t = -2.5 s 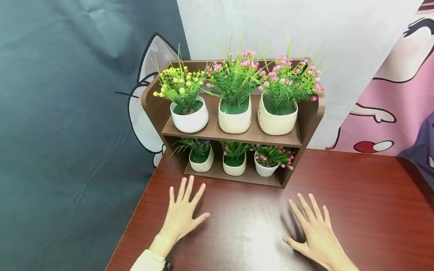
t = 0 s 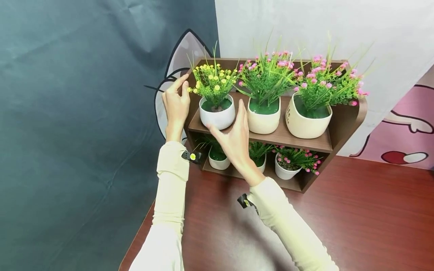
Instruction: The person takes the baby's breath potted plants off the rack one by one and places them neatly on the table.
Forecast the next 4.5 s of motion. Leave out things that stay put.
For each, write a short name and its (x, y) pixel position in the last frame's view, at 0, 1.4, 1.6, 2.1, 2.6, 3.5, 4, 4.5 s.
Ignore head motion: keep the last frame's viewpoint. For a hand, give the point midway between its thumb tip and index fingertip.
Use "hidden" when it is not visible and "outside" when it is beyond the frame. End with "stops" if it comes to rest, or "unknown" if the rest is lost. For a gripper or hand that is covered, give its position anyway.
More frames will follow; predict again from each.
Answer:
yellow flowers in round white pot: (216, 101) (307, 221) (330, 216) (335, 181) (334, 174) stops
right hand: (224, 110) (298, 227) (318, 222) (326, 192) (323, 188) (321, 191) (326, 187) (344, 195)

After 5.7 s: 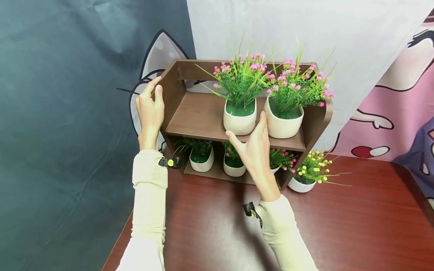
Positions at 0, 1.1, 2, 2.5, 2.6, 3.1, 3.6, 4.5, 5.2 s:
pink flowers in cream pot: (241, 99) (240, 102) (237, 119) (236, 136) (237, 144) (237, 181) (261, 210) (330, 224) (347, 203)
right hand: (246, 121) (242, 116) (240, 137) (240, 154) (241, 159) (242, 195) (264, 224) (332, 241) (348, 218)

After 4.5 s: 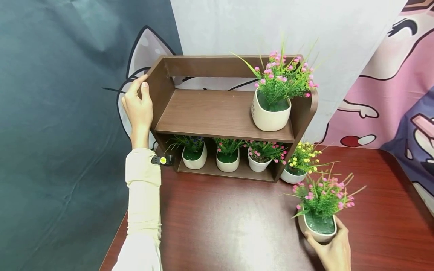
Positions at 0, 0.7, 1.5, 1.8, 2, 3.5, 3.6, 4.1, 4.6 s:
pink flowers in cream pot: (320, 211) (336, 190) (327, 169) stops
right hand: (323, 228) (338, 205) (329, 182) (329, 179) (332, 179) (278, 158) (278, 148) (277, 116) (272, 110)

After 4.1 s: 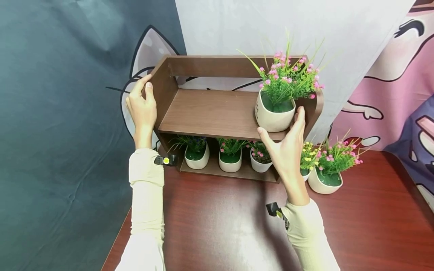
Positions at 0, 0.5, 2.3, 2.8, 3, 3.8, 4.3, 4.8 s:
pink flowers in cream pot with lettering: (279, 97) (277, 98) (352, 220) (383, 200) (382, 190) (364, 174) stops
right hand: (281, 117) (276, 110) (355, 228) (382, 216) (382, 202) (361, 186) (381, 195) (323, 209)

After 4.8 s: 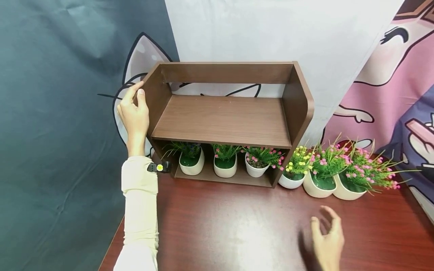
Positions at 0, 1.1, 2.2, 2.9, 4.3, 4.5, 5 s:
purple-blue flowers in cream pot: (191, 157) (191, 157) (190, 157) (191, 174) (286, 212) (292, 207) (300, 203)
right hand: (318, 214) (196, 171) (192, 164) (196, 185) (289, 230) (297, 225) (302, 220)

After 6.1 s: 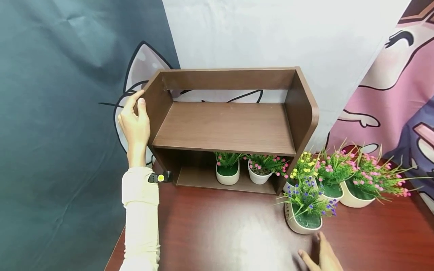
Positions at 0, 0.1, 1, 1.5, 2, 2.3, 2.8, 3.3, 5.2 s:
deep pink flowers in cream pot: (228, 166) (228, 166) (228, 166) (227, 165) (226, 168) (225, 172) (223, 176) (213, 193) hidden
right hand: (310, 242) (299, 245) (232, 180) (229, 171) (228, 176) (227, 181) (226, 188) (218, 204) unknown

